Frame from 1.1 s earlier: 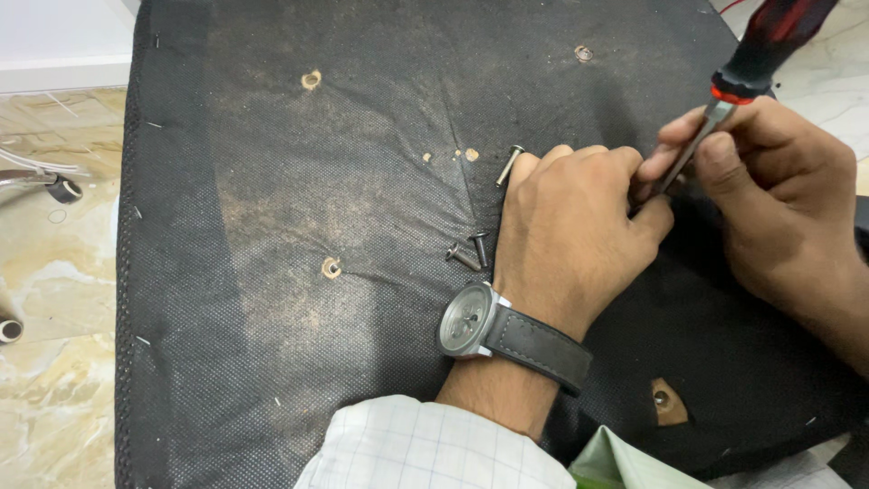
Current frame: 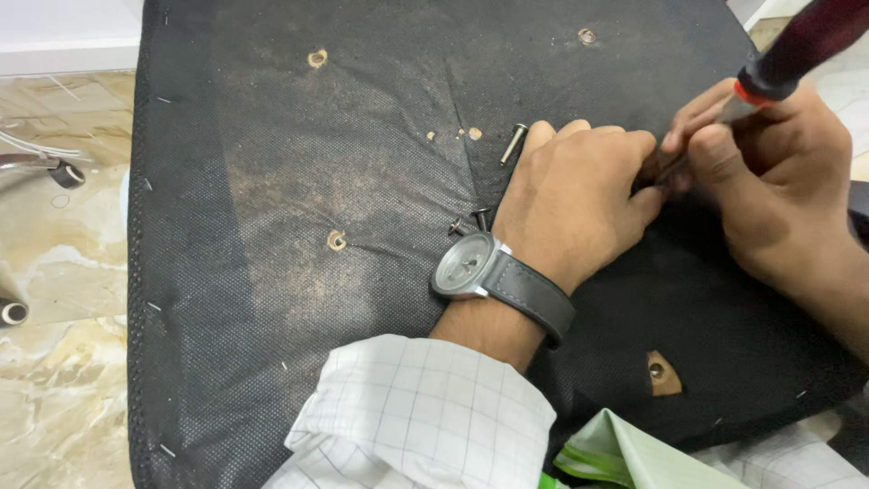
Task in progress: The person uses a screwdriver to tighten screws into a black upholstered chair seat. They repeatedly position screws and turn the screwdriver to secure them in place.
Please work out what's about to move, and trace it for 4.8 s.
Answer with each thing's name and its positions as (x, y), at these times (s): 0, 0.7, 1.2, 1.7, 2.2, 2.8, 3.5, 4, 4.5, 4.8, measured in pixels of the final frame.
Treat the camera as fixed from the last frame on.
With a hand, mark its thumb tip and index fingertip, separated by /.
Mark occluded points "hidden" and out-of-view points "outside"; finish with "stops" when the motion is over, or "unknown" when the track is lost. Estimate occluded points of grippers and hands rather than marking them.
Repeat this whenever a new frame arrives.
red and black handled screwdriver: (755, 91) (762, 75) (766, 92) (749, 74) (757, 57) (722, 78) (726, 67) (753, 77) (747, 68) (757, 73)
right hand: (699, 133)/(689, 133) (700, 127)/(685, 124) (697, 134)/(697, 127) (712, 127)/(689, 124) (718, 111)/(690, 104) (690, 137)/(660, 130) (702, 124)/(658, 127) (698, 131)/(689, 120) (705, 122)/(692, 109) (732, 107)/(692, 107)

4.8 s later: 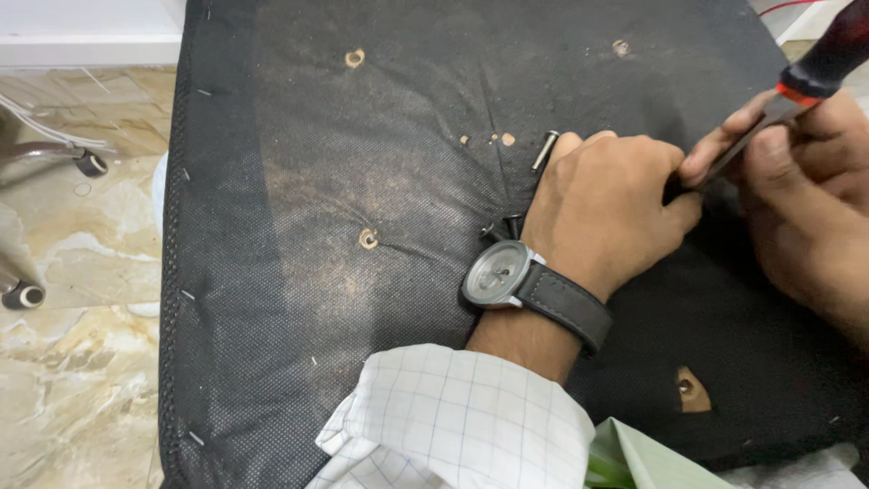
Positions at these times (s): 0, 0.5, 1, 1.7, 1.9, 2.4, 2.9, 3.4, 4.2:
red and black handled screwdriver: (801, 91) (808, 95) (807, 84) (789, 89) (820, 99) (803, 87) (824, 92) (813, 86) (799, 80)
right hand: (774, 125)/(730, 122) (778, 126)/(726, 146) (780, 116)/(739, 129) (735, 146)/(720, 143) (721, 145)/(708, 154) (770, 135)/(738, 128) (750, 138)/(744, 133) (761, 131)/(753, 120) (756, 148)/(733, 132)

